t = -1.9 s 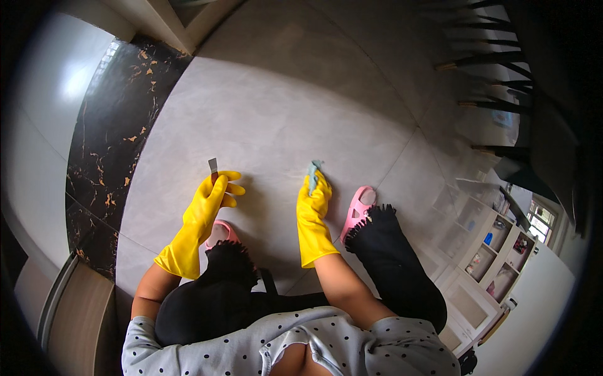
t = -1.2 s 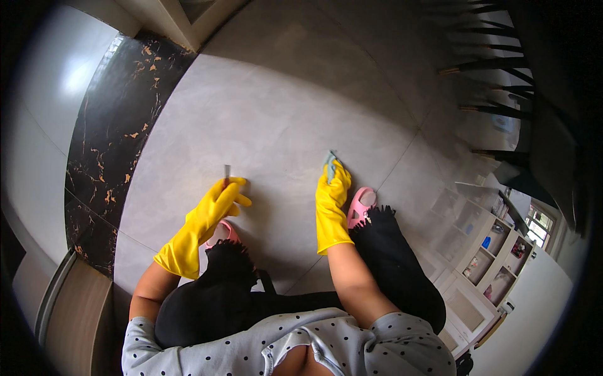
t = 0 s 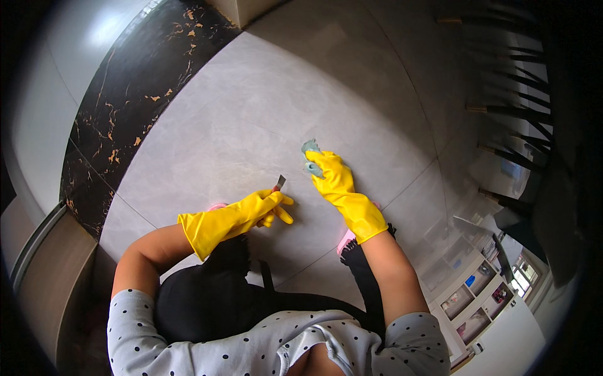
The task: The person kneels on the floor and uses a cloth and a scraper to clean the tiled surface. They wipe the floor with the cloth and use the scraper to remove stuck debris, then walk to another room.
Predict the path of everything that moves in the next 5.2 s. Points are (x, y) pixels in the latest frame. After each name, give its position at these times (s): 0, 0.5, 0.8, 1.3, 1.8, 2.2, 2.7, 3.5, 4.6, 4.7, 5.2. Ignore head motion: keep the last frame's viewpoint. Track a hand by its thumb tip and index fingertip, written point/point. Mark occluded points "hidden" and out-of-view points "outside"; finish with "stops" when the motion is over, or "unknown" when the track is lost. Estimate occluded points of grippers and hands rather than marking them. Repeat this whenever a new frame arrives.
small red-handled scraper: (278, 186) (274, 190) (280, 189) (306, 194) (303, 185) (300, 180) (294, 175) (288, 174) (292, 162) (296, 159) (309, 159)
light blue cloth: (312, 158) (320, 168) (313, 168) (320, 164) (320, 163) (316, 164) (317, 164) (317, 164) (323, 167) (325, 168) (320, 169)
left hand: (282, 193)/(289, 203) (277, 194)/(286, 205) (282, 192)/(291, 207) (309, 196)/(320, 205) (305, 188)/(319, 194) (304, 182)/(314, 190) (296, 175)/(300, 192) (290, 180)/(286, 196) (292, 177)/(281, 189) (290, 175)/(280, 184) (289, 176)/(284, 180)
right hand: (309, 166)/(309, 155) (317, 170)/(317, 159) (311, 172)/(309, 160) (316, 169)/(313, 158) (317, 169)/(312, 158) (314, 170)/(311, 159) (314, 171)/(312, 158) (315, 168)/(314, 157) (317, 167)/(329, 157) (318, 171)/(331, 164) (312, 170)/(324, 162)

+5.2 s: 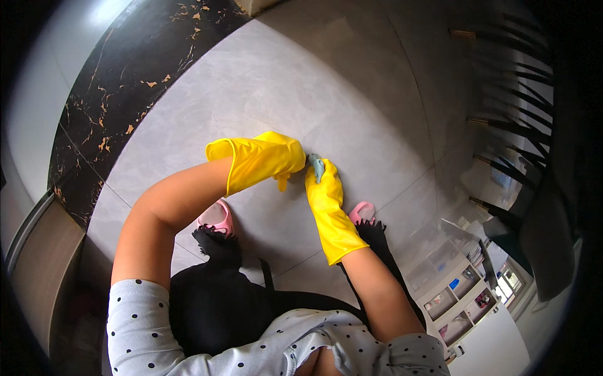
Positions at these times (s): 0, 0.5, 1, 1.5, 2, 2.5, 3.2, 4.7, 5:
small red-handled scraper: (307, 158) (301, 162) (304, 157) (306, 150) (310, 141) (282, 176) (295, 173) (293, 165) (288, 145)
light blue cloth: (317, 167) (317, 169) (317, 166) (329, 154) (327, 148) (401, 169) (365, 177) (310, 136) (318, 133)
left hand: (286, 174)/(280, 177) (291, 180)/(289, 177) (278, 173)/(284, 166) (279, 176)/(285, 169) (283, 153)/(292, 140) (282, 191)/(286, 187) (295, 175)/(307, 188) (304, 165)/(317, 169) (288, 143)/(303, 148)
right hand: (308, 168)/(321, 161) (306, 164)/(308, 161) (330, 157)/(319, 149) (311, 147)/(311, 148) (314, 132)/(324, 137) (397, 144)/(403, 155) (349, 167)/(360, 170) (310, 103)/(306, 115) (326, 102)/(318, 112)

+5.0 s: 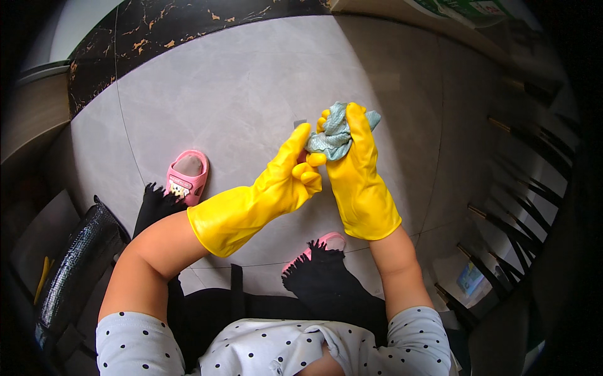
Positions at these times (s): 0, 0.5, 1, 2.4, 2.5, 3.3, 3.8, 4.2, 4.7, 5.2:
small red-handled scraper: (301, 133) (318, 116) (318, 142) (303, 170) (303, 170) (324, 185) (305, 243) (334, 236) (348, 201) (311, 204)
light blue cloth: (336, 133) (340, 144) (338, 155) (312, 175) (311, 176) (347, 181) (385, 183) (408, 189) (414, 202) (409, 190)
left hand: (302, 130)/(313, 144) (325, 138)/(335, 128) (317, 157)/(313, 148) (306, 175)/(315, 189) (306, 174)/(315, 188) (326, 192)/(323, 206) (301, 237)/(318, 230) (332, 234)/(344, 227) (343, 196)/(363, 195) (318, 205)/(325, 203)
right hand: (358, 108)/(346, 115) (343, 129)/(337, 132) (328, 146)/(336, 145) (309, 167)/(311, 160) (306, 170)/(309, 163) (332, 176)/(341, 172) (378, 167)/(388, 170) (414, 174)/(417, 180) (421, 188)/(419, 191) (415, 175)/(415, 179)

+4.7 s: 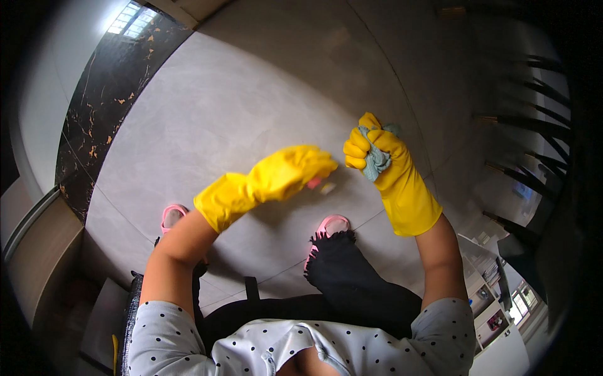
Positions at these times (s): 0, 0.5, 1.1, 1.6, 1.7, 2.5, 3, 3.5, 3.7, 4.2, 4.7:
small red-handled scraper: (318, 184) (284, 204) (238, 156) (324, 203) (328, 204) (218, 212) (31, 209) hidden hidden hidden hidden
light blue cloth: (377, 156) (367, 145) (356, 131) (361, 135) (365, 138) (366, 154) (382, 181) outside outside outside outside
left hand: (311, 182)/(331, 171) (289, 203)/(299, 196) (244, 148)/(257, 139) (317, 199)/(326, 187) (318, 206)/(327, 195) (217, 208)/(210, 205) (50, 204)/(56, 217) unknown
right hand: (375, 137)/(380, 140) (362, 125)/(369, 128) (354, 106)/(359, 109) (357, 111)/(364, 118) (362, 112)/(368, 118) (361, 134)/(369, 134) (380, 148)/(388, 147) outside outside outside outside

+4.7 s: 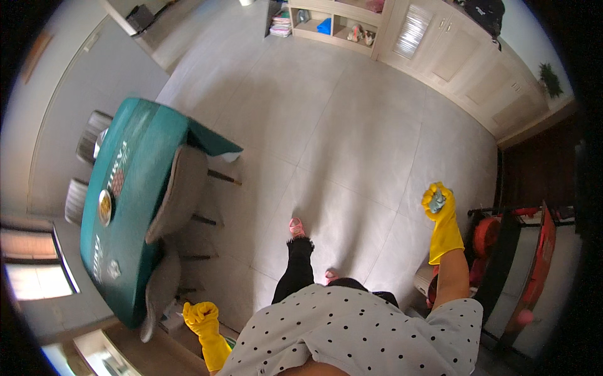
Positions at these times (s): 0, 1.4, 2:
small red-handled scraper: (183, 315) (190, 52) (192, 23)
light blue cloth: (437, 201) (347, 29) outside
left hand: (185, 304)/(192, 320) (196, 48)/(200, 52) (195, 22)/(198, 19)
right hand: (440, 185)/(435, 190) (347, 25)/(345, 26) outside

